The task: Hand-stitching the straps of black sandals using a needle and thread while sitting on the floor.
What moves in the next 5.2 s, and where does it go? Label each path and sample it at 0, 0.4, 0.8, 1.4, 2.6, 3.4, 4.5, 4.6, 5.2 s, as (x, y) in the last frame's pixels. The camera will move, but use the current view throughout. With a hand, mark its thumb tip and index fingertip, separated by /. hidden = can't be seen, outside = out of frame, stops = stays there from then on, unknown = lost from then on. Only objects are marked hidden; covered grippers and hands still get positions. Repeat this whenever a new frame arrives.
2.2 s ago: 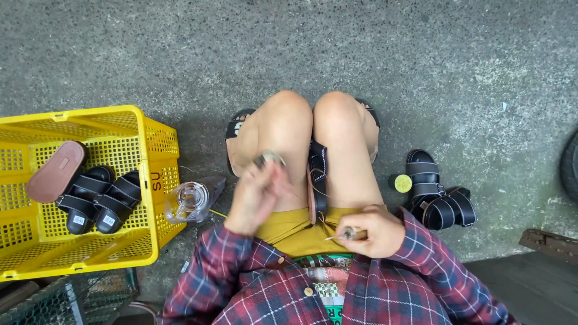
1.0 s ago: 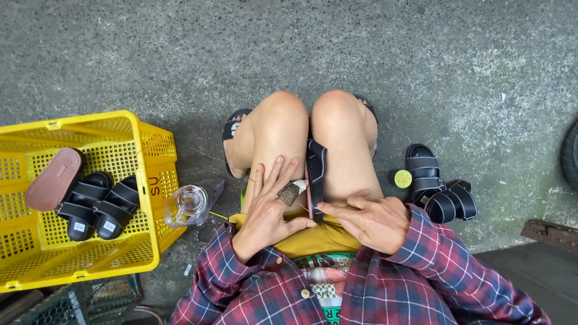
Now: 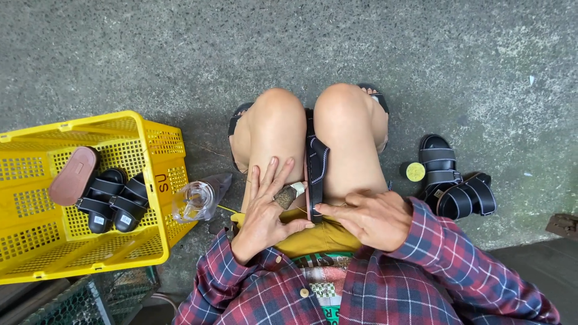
black sandal with pink sole: (316, 173) (309, 174) (301, 179) (292, 185) (297, 184) (297, 184) (311, 184) (313, 183) (316, 176)
wooden-handled stitching awl: hidden hidden (319, 217) (329, 219) (342, 225) (556, 188) hidden hidden hidden
brown stitching thread: (301, 209) (301, 209) (352, 193) (298, 218) (352, 201) (369, 196) (296, 217) stops
left hand: (315, 227)/(309, 184) (318, 227)/(304, 197) (307, 225)/(292, 221) (302, 218)/(297, 220) (311, 225)/(295, 225) (273, 227)/(270, 222) (308, 229)/(292, 189) (313, 236)/(303, 190) (315, 235)/(307, 190)
right hand: (339, 217)/(315, 210) (337, 215)/(315, 209) (328, 222)/(318, 212) (332, 224)/(321, 216) (349, 231)/(339, 226) outside/(564, 180) (344, 228)/(319, 216) (343, 227)/(318, 215) (338, 224)/(315, 215)

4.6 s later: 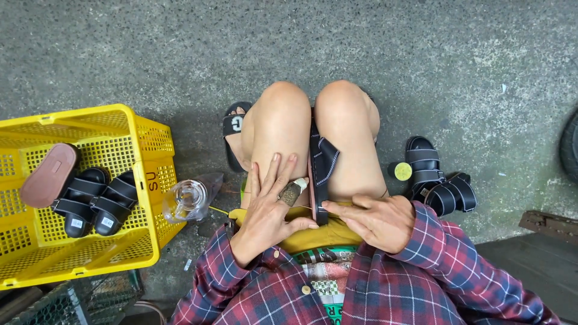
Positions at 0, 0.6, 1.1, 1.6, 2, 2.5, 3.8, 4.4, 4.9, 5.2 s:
wooden-handled stitching awl: hidden hidden hidden hidden hidden hidden (377, 224) (347, 217) (358, 216) (350, 221)
brown stitching thread: (303, 208) (303, 206) (303, 207) (305, 203) (304, 209) (312, 214) (350, 215) (352, 201) stops
left hand: (318, 227)/(308, 182) (319, 227)/(310, 183) (319, 225)/(312, 187) (326, 222)/(306, 197) (303, 236)/(309, 226) (309, 219)/(304, 219) (313, 220)/(294, 214) (287, 209)/(259, 231) (284, 225)/(254, 233) (285, 228)/(265, 234)
right hand: (348, 217)/(322, 207) (343, 214)/(320, 206) (344, 218)/(321, 207) (330, 214)/(322, 208) (335, 217)/(327, 206) (342, 217)/(330, 210) (382, 234)/(365, 219) (353, 223)/(346, 220) (361, 222)/(353, 209) (352, 226)/(344, 215)

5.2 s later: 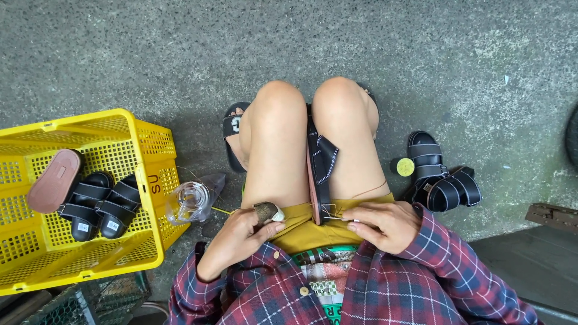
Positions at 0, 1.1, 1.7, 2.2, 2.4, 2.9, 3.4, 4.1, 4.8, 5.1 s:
black sandal with pink sole: (321, 169) (321, 169) (321, 169) (321, 169) (321, 169) (302, 162) (302, 160) (304, 158) (305, 97) (296, 101)
wooden-handled stitching awl: (349, 219) (348, 216) (520, 158) (351, 207) (341, 196) (313, 185) (307, 183) (320, 169) (315, 149) (314, 136)
brown stitching thread: (352, 199) (354, 176) (393, 187) (283, 179) (274, 177) hidden hidden hidden hidden hidden
left hand: (284, 228)/(265, 234) (269, 202)/(272, 214) (262, 192)/(270, 210) (219, 99)/(230, 121) (213, 100)/(223, 116) (302, 228)/(277, 175) (295, 231)/(273, 174) (302, 227)/(280, 183) (294, 194)/(279, 160) (290, 196)/(276, 159)
right hand: (351, 225)/(343, 213) (353, 221)/(343, 215) (540, 146)/(525, 133) (333, 217)/(335, 215) (323, 206)/(322, 202) (301, 201)/(295, 198) (293, 200)/(290, 195) (303, 171)/(309, 172) (289, 143)/(302, 152) (291, 132)/(300, 135)

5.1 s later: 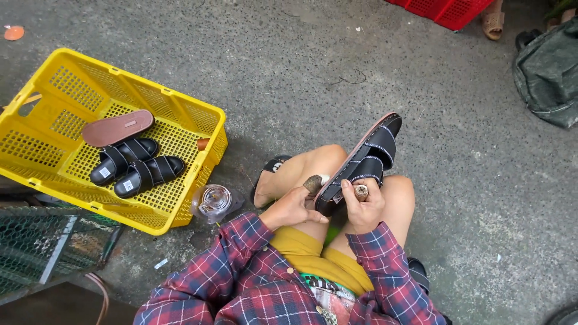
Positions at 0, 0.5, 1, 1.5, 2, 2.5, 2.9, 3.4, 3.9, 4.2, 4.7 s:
black sandal with pink sole: (363, 162) (363, 170) (356, 177) (363, 184) (363, 183) (355, 181) (349, 177) (349, 177) (348, 176) (347, 176) (353, 186)
wooden-handled stitching awl: (361, 192) (359, 200) (335, 210) (332, 214) (333, 215) (335, 214) (343, 210) (346, 208) (346, 207) (350, 203) (450, 260)
left hand: (330, 219)/(333, 190) (326, 226)/(330, 199) (316, 215)/(318, 192) (310, 218)/(314, 201) (310, 217)/(316, 197) (314, 218)/(318, 199) (312, 214)/(318, 194) (310, 210)/(317, 183) (310, 207)/(317, 186) (309, 193)/(316, 179) (322, 219)/(317, 187)
right hand: (346, 182)/(352, 187) (343, 192)/(350, 192) (322, 205)/(326, 204) (318, 210)/(323, 208) (315, 212)/(322, 207) (315, 214)/(324, 205) (324, 207)/(329, 197) (329, 205)/(331, 191) (328, 204)/(331, 192) (332, 200)/(334, 187) (450, 249)/(459, 237)

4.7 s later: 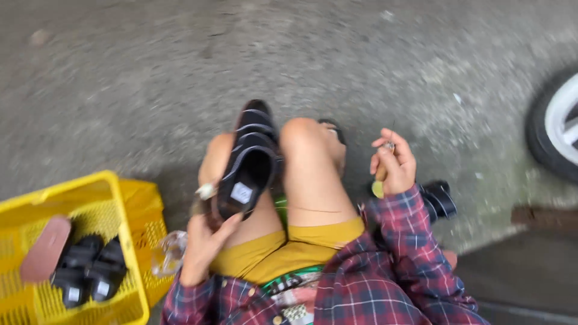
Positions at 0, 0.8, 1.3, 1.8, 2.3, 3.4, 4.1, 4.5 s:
black sandal with pink sole: (247, 162) (234, 148) (231, 146) (232, 146) (251, 143) (266, 139) (263, 148) (259, 146)
wooden-handled stitching awl: (385, 162) (375, 202) (372, 185) stops
red thread snips: hidden (363, 206) (363, 206) (356, 202) (350, 199) (287, 189) (314, 167) (270, 175)
brown stitching thread: (312, 210) (312, 210) (312, 210) (312, 210) (312, 210) hidden (231, 166) (244, 200)
left hand: (239, 214)/(217, 184) (224, 199)/(208, 162) (224, 197)/(205, 160) (234, 194)/(212, 159) (256, 198)/(247, 181) (268, 166)/(253, 185) (200, 166)/(166, 145) (223, 197)/(234, 193)
right hand: (380, 151)/(382, 135) (371, 202)/(375, 196) (373, 185)/(376, 177) (347, 212)/(355, 203) (352, 191)/(351, 187) (274, 193)/(273, 181) (301, 174)/(300, 154) (256, 179)/(254, 167)

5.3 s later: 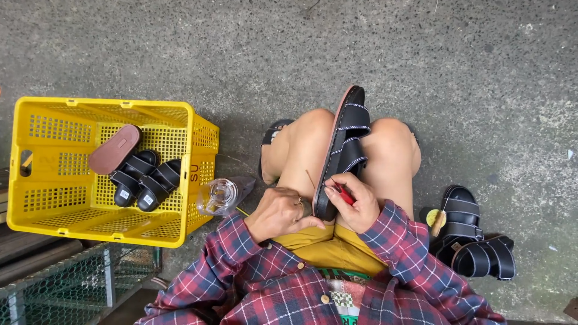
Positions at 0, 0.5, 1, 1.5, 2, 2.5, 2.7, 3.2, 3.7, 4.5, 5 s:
black sandal with pink sole: (343, 149) (342, 149) (345, 149) (345, 150) (345, 150) (344, 148) (345, 147) (352, 154) (355, 152) stops
red thread snips: (343, 194) (347, 192) (350, 188) (351, 189) (351, 190) (350, 190) (351, 189) (388, 201) (388, 230) (401, 232) (406, 224)
brown stitching thread: (310, 181) (309, 182) (307, 182) hidden hidden hidden hidden (281, 204) (285, 208) stops
left hand: (324, 226)/(287, 220) (301, 217)/(309, 212) (298, 203)/(307, 202) (307, 212)/(301, 201) (314, 226)/(292, 215) (323, 223)/(295, 211) (323, 220)/(294, 211) (343, 216)/(339, 203) (360, 221)/(362, 213) (367, 210)/(359, 212) (368, 208)/(360, 210)
right hand: (327, 188)/(327, 183) (331, 187)/(330, 179) (332, 185)/(331, 176) (333, 188)/(333, 181) (330, 187)/(332, 181) (332, 185)/(331, 180) (332, 184)/(330, 178) (373, 202)/(368, 183) (382, 228)/(392, 220) (393, 229)/(401, 222) (396, 222)/(400, 216)

